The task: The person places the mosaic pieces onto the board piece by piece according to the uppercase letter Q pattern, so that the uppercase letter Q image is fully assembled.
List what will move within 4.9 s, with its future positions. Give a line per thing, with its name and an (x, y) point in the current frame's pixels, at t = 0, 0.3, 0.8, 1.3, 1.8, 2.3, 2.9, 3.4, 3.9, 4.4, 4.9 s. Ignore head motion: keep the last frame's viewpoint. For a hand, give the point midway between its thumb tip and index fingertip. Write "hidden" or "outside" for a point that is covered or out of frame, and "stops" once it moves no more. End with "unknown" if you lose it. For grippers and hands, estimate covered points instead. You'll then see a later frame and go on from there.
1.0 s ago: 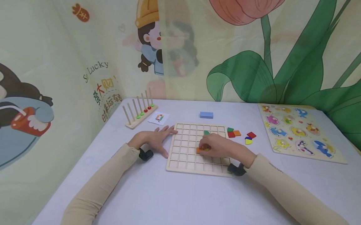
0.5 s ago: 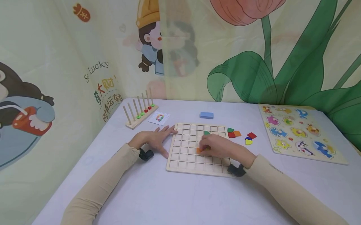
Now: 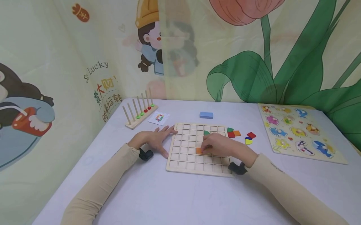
orange square tile: (237, 133) (237, 133) (237, 133) (237, 133) (237, 133) (237, 133) (228, 129) (215, 129) (201, 133) stops
right hand: (201, 154) (202, 155) (204, 149) (232, 131) (237, 135) (239, 136) (229, 132) (216, 130) (201, 134) stops

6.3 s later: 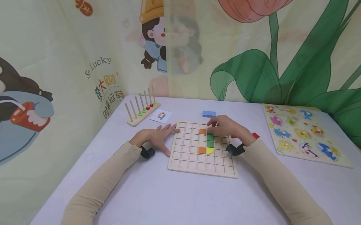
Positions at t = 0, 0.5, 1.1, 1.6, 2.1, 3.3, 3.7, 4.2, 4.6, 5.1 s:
green quarter-circle tile: (234, 129) (234, 129) (233, 131) (235, 133) (235, 132) (234, 129) (235, 128) (227, 125) (210, 125) (195, 130)
right hand: (207, 129) (229, 127) (233, 133) (233, 132) (234, 136) (234, 129) (235, 130) (228, 126) (210, 128) (195, 131)

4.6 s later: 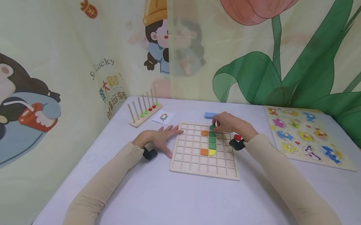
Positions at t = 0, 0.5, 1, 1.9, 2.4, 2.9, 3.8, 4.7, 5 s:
green quarter-circle tile: (212, 127) (197, 132) stops
red square tile: (237, 137) (237, 137) (237, 137) (237, 137) (237, 137) (237, 137) (237, 137) (230, 132) (224, 133)
right hand: (212, 130) (197, 133) (199, 134) (197, 133) (207, 133) (235, 131) (238, 139) (229, 134) (224, 136)

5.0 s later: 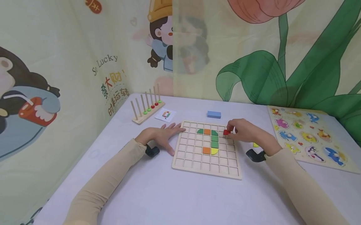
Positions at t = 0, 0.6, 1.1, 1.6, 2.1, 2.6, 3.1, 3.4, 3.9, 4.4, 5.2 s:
red square tile: (227, 133) (207, 136) (202, 135) stops
red square tile: (260, 138) (260, 138) (260, 138) (260, 138) (260, 138) (260, 138) (260, 138) (260, 138) (260, 138) (259, 137) (236, 126)
right hand: (227, 136) (207, 138) (202, 139) (200, 139) (200, 139) (201, 140) (209, 138) (227, 134) (262, 137) (261, 140) (239, 130)

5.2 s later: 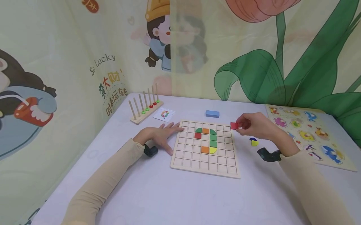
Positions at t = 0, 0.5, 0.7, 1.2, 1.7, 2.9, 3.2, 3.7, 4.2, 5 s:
red square tile: (234, 126) (214, 136) (204, 142) (197, 142) stops
yellow quarter-circle tile: (254, 143) (254, 143) (254, 143) (254, 143) (254, 143) (254, 143) (254, 143) (251, 143) (245, 142) (231, 141)
right hand: (237, 130) (216, 139) (206, 144) (198, 145) (198, 146) (229, 133) (252, 136) (253, 145) (246, 145) (232, 144)

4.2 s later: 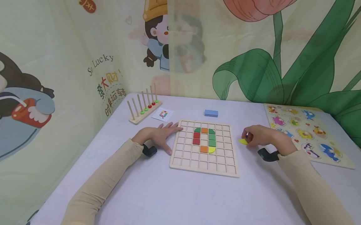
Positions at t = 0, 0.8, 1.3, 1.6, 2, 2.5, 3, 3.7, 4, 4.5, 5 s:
yellow quarter-circle tile: (243, 141) (229, 140) (207, 147) (196, 149) stops
right hand: (244, 144) (231, 143) (208, 151) (197, 151) (196, 152) (198, 152) (194, 150) (193, 152) (194, 152) (201, 148) (244, 139)

